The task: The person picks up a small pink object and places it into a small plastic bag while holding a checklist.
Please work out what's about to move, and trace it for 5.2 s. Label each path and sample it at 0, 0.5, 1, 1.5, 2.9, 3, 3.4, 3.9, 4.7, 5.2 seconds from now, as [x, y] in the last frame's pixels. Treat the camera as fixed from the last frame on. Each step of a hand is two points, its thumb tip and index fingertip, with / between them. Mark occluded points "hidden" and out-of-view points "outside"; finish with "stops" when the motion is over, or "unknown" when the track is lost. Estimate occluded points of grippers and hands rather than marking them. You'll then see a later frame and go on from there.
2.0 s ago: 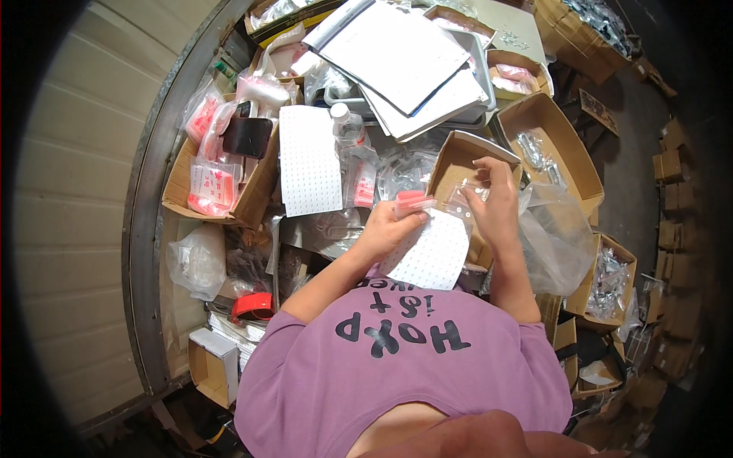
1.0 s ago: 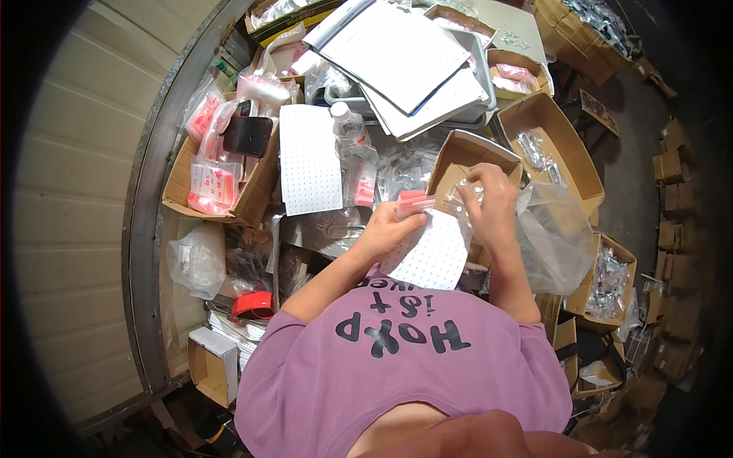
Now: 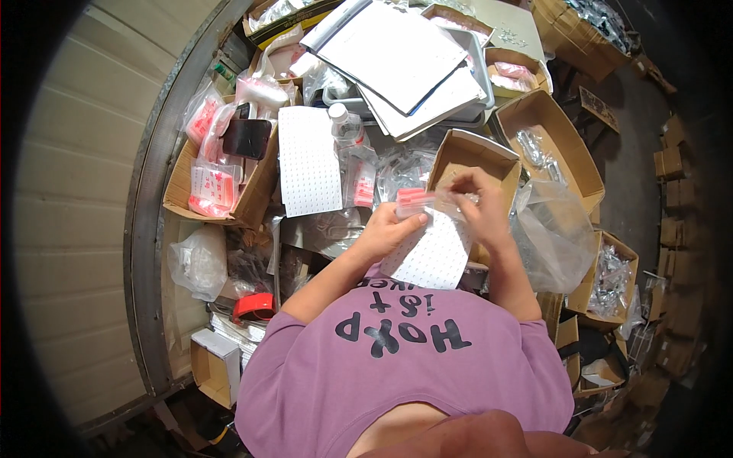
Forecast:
white sheet of small round stickers: [431, 252] [434, 258] [434, 262] [427, 257] [412, 245] [416, 248] [421, 257] [426, 249] [429, 254] [435, 269]
stack of small red-striped zip bags: [412, 202] [422, 246] [425, 246] [410, 201] [385, 198] [392, 199] [406, 204] [403, 201] [413, 207] [428, 253]
left hand: [425, 220]/[430, 215] [425, 248]/[433, 237] [426, 247]/[434, 236] [424, 216]/[431, 207] [403, 215]/[406, 212] [410, 216]/[414, 212] [419, 225]/[426, 211] [420, 219]/[425, 215] [424, 227]/[431, 220] [423, 253]/[432, 244]
right hand: [453, 195]/[455, 184] [439, 223]/[434, 209] [438, 222]/[438, 212] [437, 209]/[434, 192] [466, 189]/[470, 169] [440, 210]/[440, 189] [429, 207]/[439, 185] [466, 183]/[471, 169] [442, 206]/[446, 195] [435, 222]/[431, 208]

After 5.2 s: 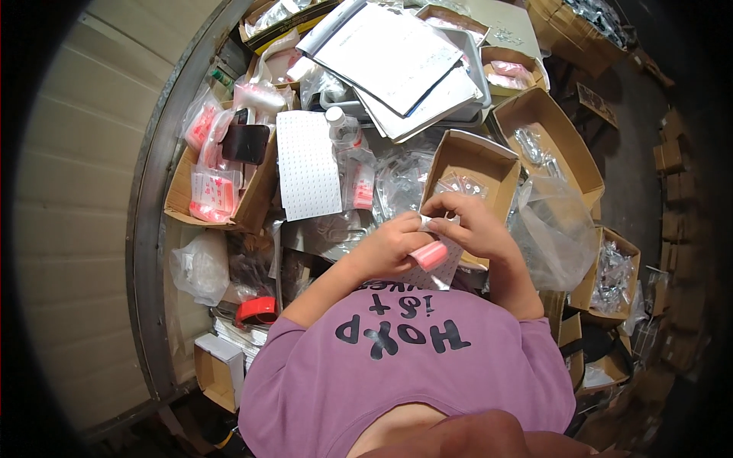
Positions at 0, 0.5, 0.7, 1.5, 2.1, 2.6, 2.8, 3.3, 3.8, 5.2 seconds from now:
white sheet of small round stickers: [435, 269] [428, 251] [427, 260] [431, 252] [427, 241] [421, 250] [416, 243] [421, 249] [427, 257] [430, 252]
stack of small red-striped zip bags: [428, 254] [403, 202] [409, 204] [410, 202] [395, 198] [389, 208] [389, 209] [395, 197] [409, 204] [411, 202]
left hand: [423, 254]/[432, 244] [421, 227]/[427, 222] [421, 221]/[426, 221] [423, 219]/[428, 217] [409, 217]/[417, 216] [405, 228]/[415, 221] [405, 228]/[414, 219] [409, 214]/[414, 216] [421, 222]/[426, 219] [425, 219]/[429, 222]
right hand: [434, 222]/[430, 208] [443, 209]/[447, 203] [429, 216]/[432, 208] [440, 201]/[446, 188] [464, 195]/[470, 178] [450, 224]/[451, 201] [450, 220]/[451, 206] [452, 222]/[451, 213] [434, 208]/[438, 183] [460, 183]/[469, 168]

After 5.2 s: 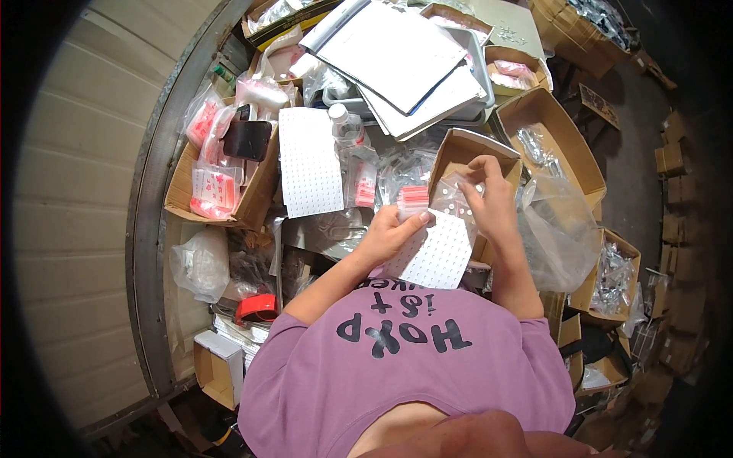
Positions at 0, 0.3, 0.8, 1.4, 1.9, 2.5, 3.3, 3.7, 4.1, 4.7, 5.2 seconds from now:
stack of small red-striped zip bags: [413, 200] [414, 202] [418, 203] [415, 201] [402, 195] [416, 223] [414, 202] stops
left hand: [427, 217]/[431, 221] [423, 222]/[426, 222] [432, 224]/[436, 218] [429, 218]/[435, 214] [412, 202]/[421, 215] [421, 235]/[430, 220] [421, 215]/[430, 210] [422, 214]/[432, 215] [429, 217]/[434, 218] [424, 218]/[431, 218] [422, 216]/[430, 219]
right hand: [463, 183]/[472, 168] [429, 213]/[433, 206] [435, 207]/[444, 192] [445, 207]/[444, 187] [455, 204]/[453, 186] [445, 221]/[442, 211] [439, 210]/[439, 192] [465, 184]/[469, 169] [434, 210]/[437, 192] [445, 197]/[454, 186] [450, 201]/[452, 196]

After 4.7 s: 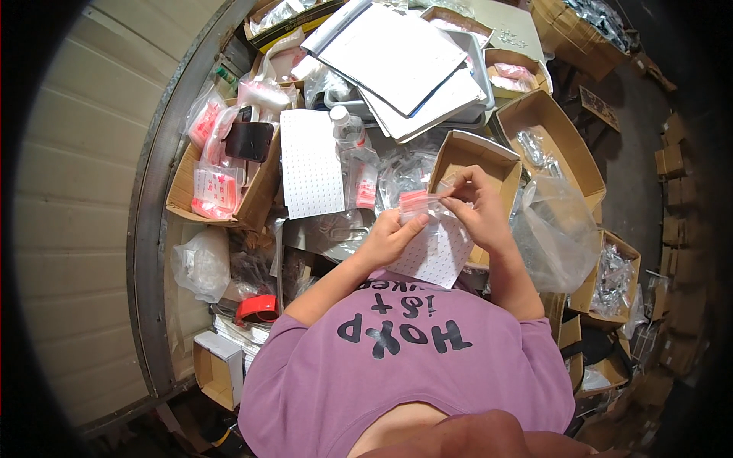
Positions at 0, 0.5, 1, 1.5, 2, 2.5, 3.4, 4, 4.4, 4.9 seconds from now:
stack of small red-striped zip bags: [413, 204] [411, 203] [418, 206] [430, 233] [434, 239] [437, 241] [424, 208] [412, 203] [409, 201] [413, 207]
left hand: [425, 219]/[431, 219] [423, 217]/[430, 220] [429, 225]/[433, 220] [432, 245]/[443, 229] [430, 250]/[445, 238] [431, 249]/[444, 235] [432, 229]/[438, 226] [429, 221]/[434, 217] [427, 219]/[432, 217] [428, 229]/[433, 222]
right hand: [445, 198]/[455, 187] [450, 202]/[452, 197] [439, 209]/[442, 201] [442, 219]/[435, 207] [440, 225]/[440, 214] [444, 223]/[444, 213] [435, 209]/[444, 185] [456, 192]/[466, 167] [452, 203]/[451, 182] [441, 210]/[446, 188]

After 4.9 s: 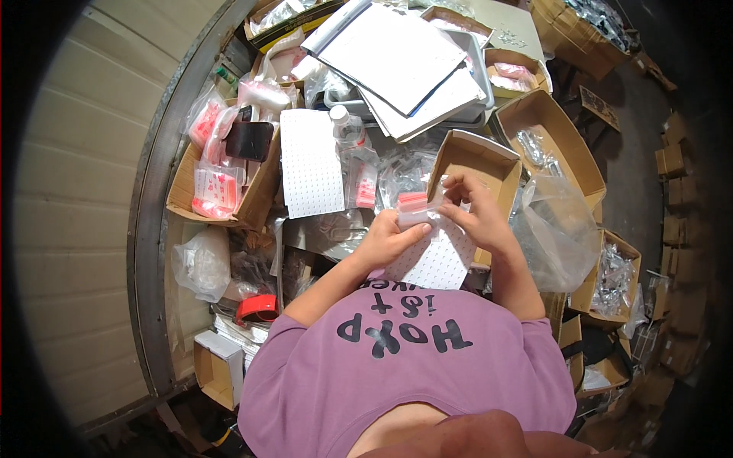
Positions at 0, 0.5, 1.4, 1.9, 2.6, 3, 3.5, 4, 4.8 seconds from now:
white sheet of small round stickers: [434, 254] [430, 261] [436, 265] [434, 274] [431, 263] [435, 259] [435, 253] [434, 253] [425, 241]
stack of small red-striped zip bags: [412, 206] [412, 206] [436, 243] [439, 258] [419, 208] [420, 207] [412, 202] [410, 202] [391, 201]
left hand: [428, 229]/[433, 221] [427, 226]/[432, 219] [429, 244]/[444, 232] [426, 253]/[439, 245] [430, 229]/[433, 220] [435, 231]/[438, 218] [422, 214]/[432, 217] [424, 219]/[432, 219] [407, 215]/[416, 216]
right hand: [440, 209]/[446, 187] [435, 217]/[438, 208] [439, 224]/[436, 210] [434, 230]/[438, 218] [431, 215]/[439, 203] [435, 212]/[442, 189] [442, 212]/[449, 184] [447, 206]/[451, 184] [464, 209]/[465, 194]

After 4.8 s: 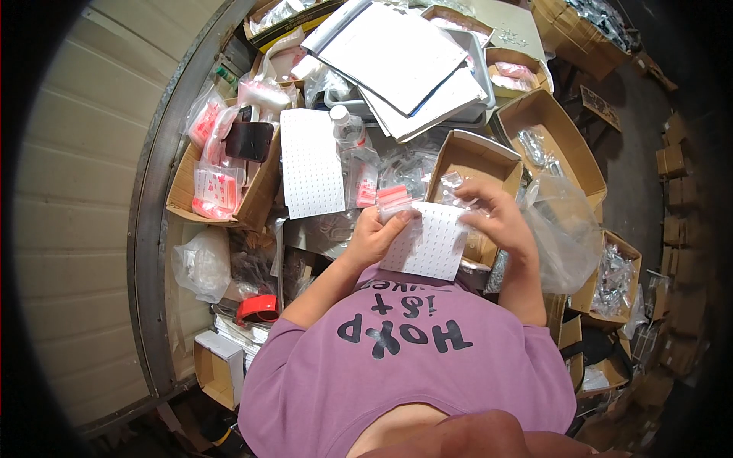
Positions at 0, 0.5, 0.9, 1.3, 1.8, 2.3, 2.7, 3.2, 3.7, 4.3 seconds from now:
white sheet of small round stickers: [426, 242] [433, 241] [430, 240] [427, 247] [429, 253] [436, 252] [437, 246] [436, 254] [434, 249] [431, 248]
stack of small red-striped zip bags: [393, 202] [401, 220] [399, 215] [404, 211] [415, 201] [418, 204] [414, 202] [417, 206] [413, 202] [411, 203]
left hand: [408, 216]/[417, 216] [416, 236]/[425, 227] [414, 230]/[420, 225] [416, 229]/[419, 220] [425, 218]/[432, 215] [429, 224]/[437, 215] [426, 217]/[433, 223] [432, 227]/[436, 219] [427, 219]/[433, 217] [422, 216]/[431, 210]
right hand: [465, 209]/[467, 194] [458, 220]/[462, 207] [456, 224]/[459, 211] [460, 225]/[461, 216] [442, 216]/[437, 201] [443, 208]/[451, 186] [479, 183]/[485, 169] [435, 212]/[439, 195] [441, 211]/[445, 192] [438, 221]/[433, 205]

